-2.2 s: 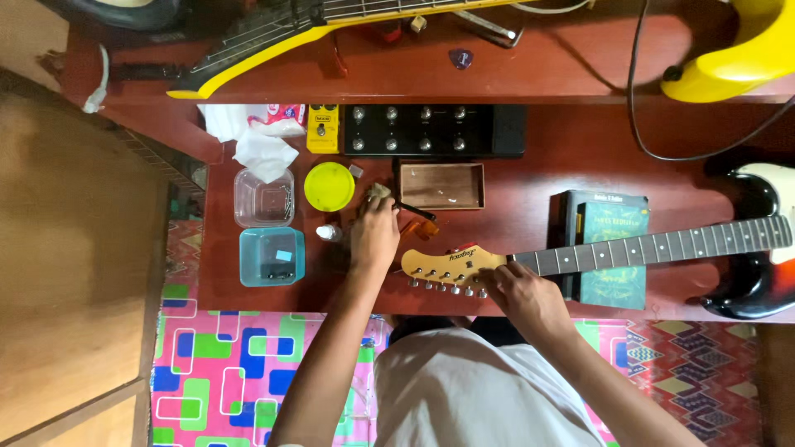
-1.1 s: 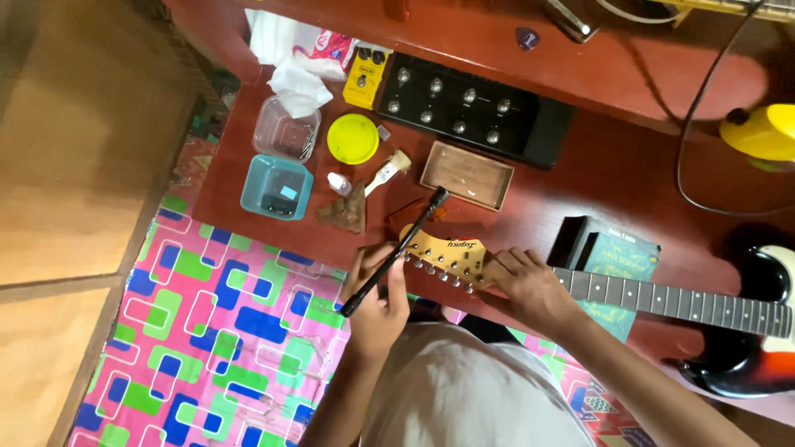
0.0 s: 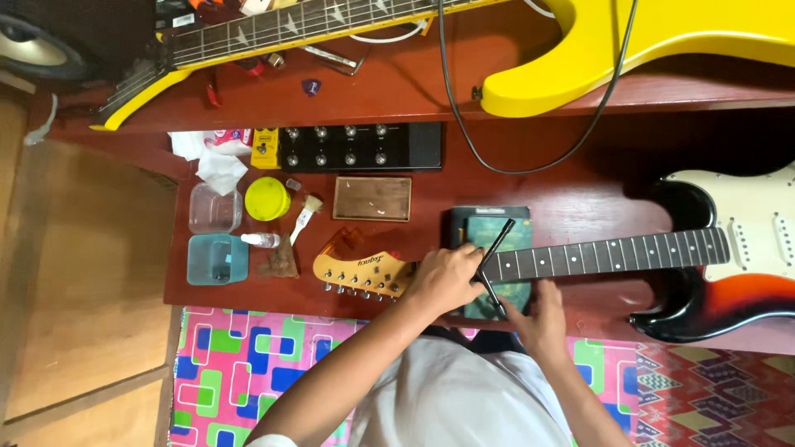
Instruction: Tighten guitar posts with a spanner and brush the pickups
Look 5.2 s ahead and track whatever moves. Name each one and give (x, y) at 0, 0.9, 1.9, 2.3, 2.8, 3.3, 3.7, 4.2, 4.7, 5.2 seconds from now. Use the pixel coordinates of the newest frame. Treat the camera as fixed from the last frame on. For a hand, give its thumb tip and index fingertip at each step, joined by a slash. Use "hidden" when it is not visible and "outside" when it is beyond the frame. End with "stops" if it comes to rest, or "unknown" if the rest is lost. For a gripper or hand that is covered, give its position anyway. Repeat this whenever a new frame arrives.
black Y-shaped socket spanner: (481, 269) (333, 261) (310, 283) (296, 299) (323, 311) (402, 281) (408, 270) (408, 265) (349, 259) (286, 307)
stack of books with green cover: (492, 261) (435, 254) (435, 254) (435, 254) (435, 254) (440, 261) (437, 259) (449, 265) (436, 258) (436, 258)
sunburst electric guitar: (640, 252) (634, 257) (634, 257) (634, 257) (634, 257) (624, 254) (612, 250) (607, 247) (597, 247) (597, 247)
left hand: (480, 282)/(477, 261) (351, 247)/(340, 238) (327, 281)/(325, 275) (310, 290)/(310, 284) (335, 300)/(331, 285) (409, 300)/(399, 261) (406, 285)/(396, 271) (408, 278)/(396, 265) (351, 263)/(359, 245) (298, 299)/(299, 289)
right hand: (501, 299)/(532, 301) (460, 292)/(459, 274) (370, 303)/(382, 295) (373, 302)/(385, 294) (413, 303)/(409, 266) (438, 334)/(479, 285) (407, 332)/(490, 287) (404, 317)/(459, 290) (406, 316)/(403, 291) (392, 283)/(404, 281)

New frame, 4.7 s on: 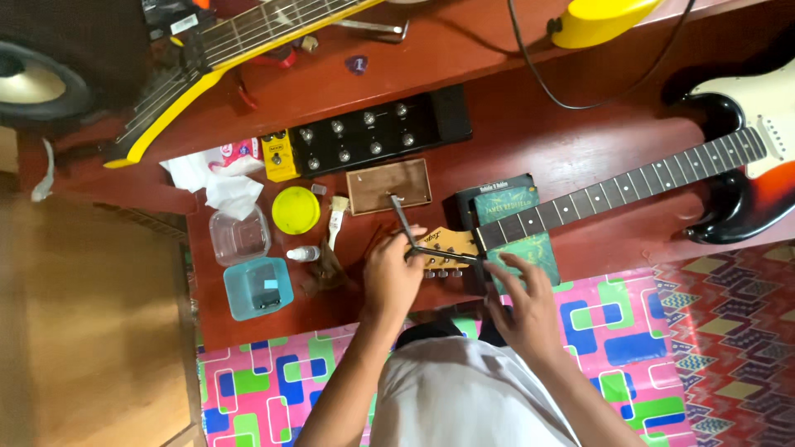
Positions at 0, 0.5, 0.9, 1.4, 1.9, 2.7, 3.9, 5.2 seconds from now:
black Y-shaped socket spanner: (416, 248) (372, 313) (354, 310) (320, 284) (328, 272) (429, 249) (456, 255) (473, 272)
left hand: (420, 252)/(423, 231) (383, 302)/(382, 290) (371, 299)/(368, 289) (325, 281)/(351, 248) (341, 278)/(390, 243) (406, 239)/(432, 222) (451, 191)/(483, 201) (517, 185)/(532, 186)
right hand: (488, 291)/(484, 266) (456, 264)/(466, 260) (448, 272)/(454, 264) (455, 274)/(474, 263) (451, 264)/(457, 254) (458, 253)/(463, 256) (463, 304)/(467, 261) (453, 301)/(451, 287)

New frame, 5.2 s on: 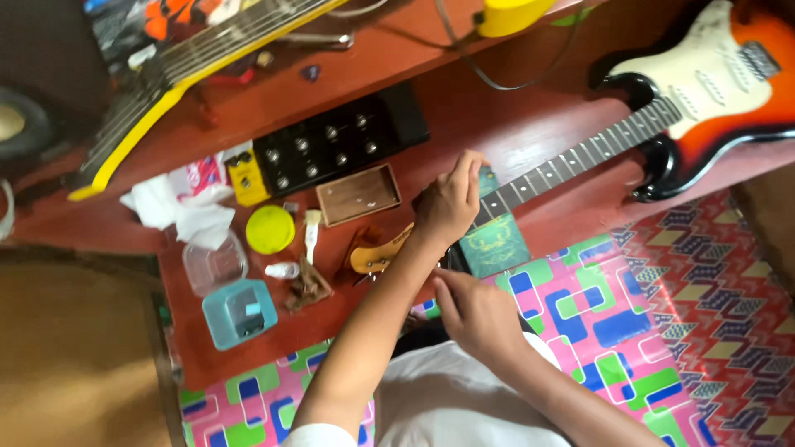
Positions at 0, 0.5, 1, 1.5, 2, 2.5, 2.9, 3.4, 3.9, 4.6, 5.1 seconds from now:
black Y-shaped socket spanner: (447, 255) (430, 229) (425, 245) (445, 246) (417, 223) (416, 252) (317, 343) (355, 366) (382, 371) (440, 336) (441, 345)
left hand: (472, 166)/(485, 166) (424, 247)/(418, 234) (393, 208)/(401, 204) (463, 158)/(478, 162) (405, 222)/(406, 223) (440, 167)/(446, 177) (284, 260)/(313, 268) (324, 293)/(349, 299) (368, 289)/(386, 299) (430, 268)/(431, 275) (411, 284)/(410, 292)
right hand: (433, 285)/(430, 275) (418, 229)/(447, 195) (451, 249)/(458, 251) (436, 245)/(440, 218) (417, 216)/(419, 201) (411, 303)/(430, 256) (430, 267)/(429, 269) (434, 267)/(443, 255) (422, 261)/(426, 253) (426, 254)/(424, 251) (430, 264)/(438, 254)

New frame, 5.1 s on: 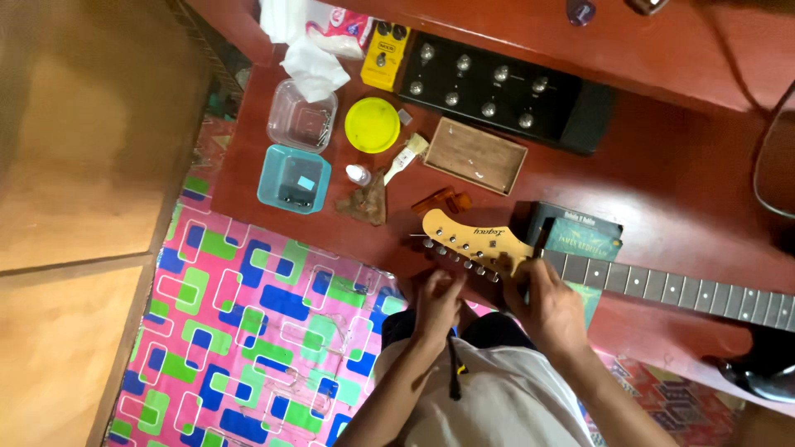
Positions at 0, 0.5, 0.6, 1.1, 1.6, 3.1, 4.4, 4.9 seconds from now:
black Y-shaped socket spanner: (451, 348) (394, 312) (387, 287) (372, 230) (374, 206) (369, 209) (368, 207) (376, 211)
left hand: (464, 275)/(455, 278) (381, 209)/(398, 214) (349, 199)/(361, 197) (303, 194)/(294, 193) (300, 188)/(302, 192) (414, 260)/(424, 257) (380, 240)/(363, 212) (392, 243)/(372, 234)
right hand: (505, 282)/(519, 281) (418, 319)/(399, 304) (404, 305)/(395, 285) (382, 261)/(382, 240) (376, 226)/(385, 214) (485, 269)/(481, 258) (475, 266)/(484, 265) (482, 267)/(488, 266)

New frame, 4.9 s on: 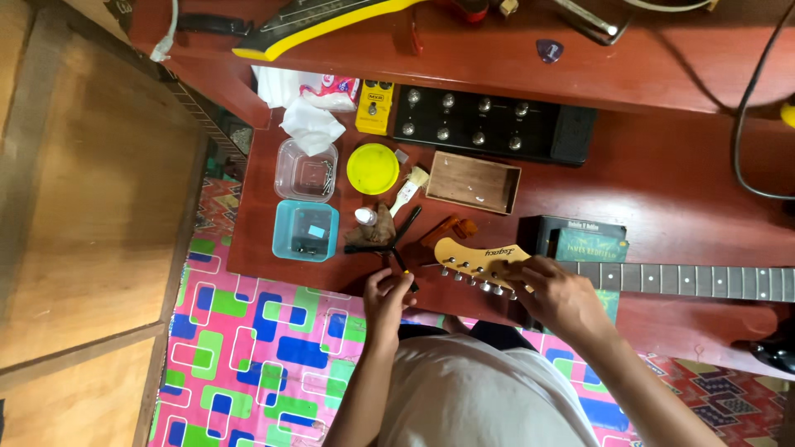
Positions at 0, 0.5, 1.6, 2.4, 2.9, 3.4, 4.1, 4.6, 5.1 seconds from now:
black Y-shaped socket spanner: (391, 247) (393, 249) (416, 276) (421, 322) (419, 375) (401, 399) (392, 380) (371, 364) (374, 365)
left hand: (412, 275)/(389, 270) (409, 277)/(407, 276) (423, 314)/(428, 308) (425, 362)/(434, 358) (419, 417)/(431, 408) (408, 439)/(419, 430) (400, 423)/(413, 414) (382, 405)/(393, 400) (386, 402)/(398, 399)
right hand: (506, 286)/(511, 284) (508, 289)/(512, 288) (512, 289)/(522, 284) (513, 281)/(483, 265) (504, 284)/(471, 263) (508, 283)/(506, 273) (539, 274)/(490, 260) (519, 278)/(503, 266) (508, 281)/(507, 268)

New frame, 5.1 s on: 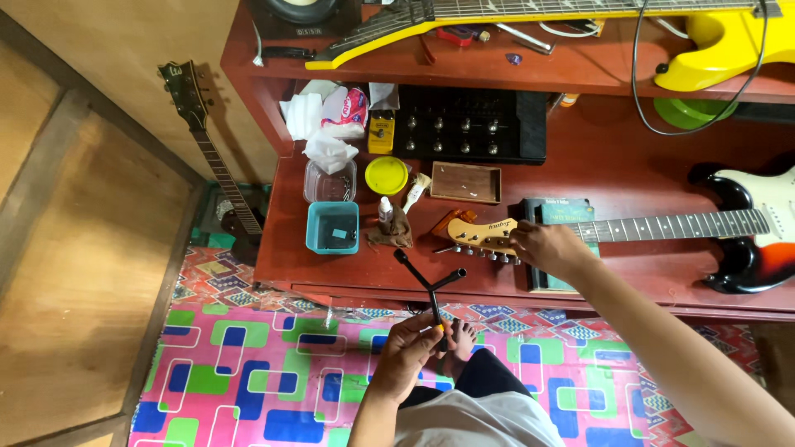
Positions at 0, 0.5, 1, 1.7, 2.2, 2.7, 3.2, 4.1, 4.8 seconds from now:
black Y-shaped socket spanner: (430, 289) (432, 290) (427, 291) (432, 293) (424, 295) (422, 297) (443, 278) (543, 205) (532, 220)
left hand: (441, 331)/(450, 329) (442, 335)/(449, 329) (438, 334)/(443, 332) (441, 334)/(447, 333) (432, 340)/(440, 334) (431, 341)/(439, 339) (451, 320)/(456, 319) (531, 238)/(539, 235) (491, 190)/(514, 222)
right hand: (513, 246)/(509, 239) (517, 245)/(509, 238) (519, 249)/(494, 230) (510, 247)/(518, 237) (507, 244)/(508, 234) (507, 241)/(514, 239) (510, 249)/(516, 240) (549, 207)/(544, 222) (519, 237)/(516, 227)

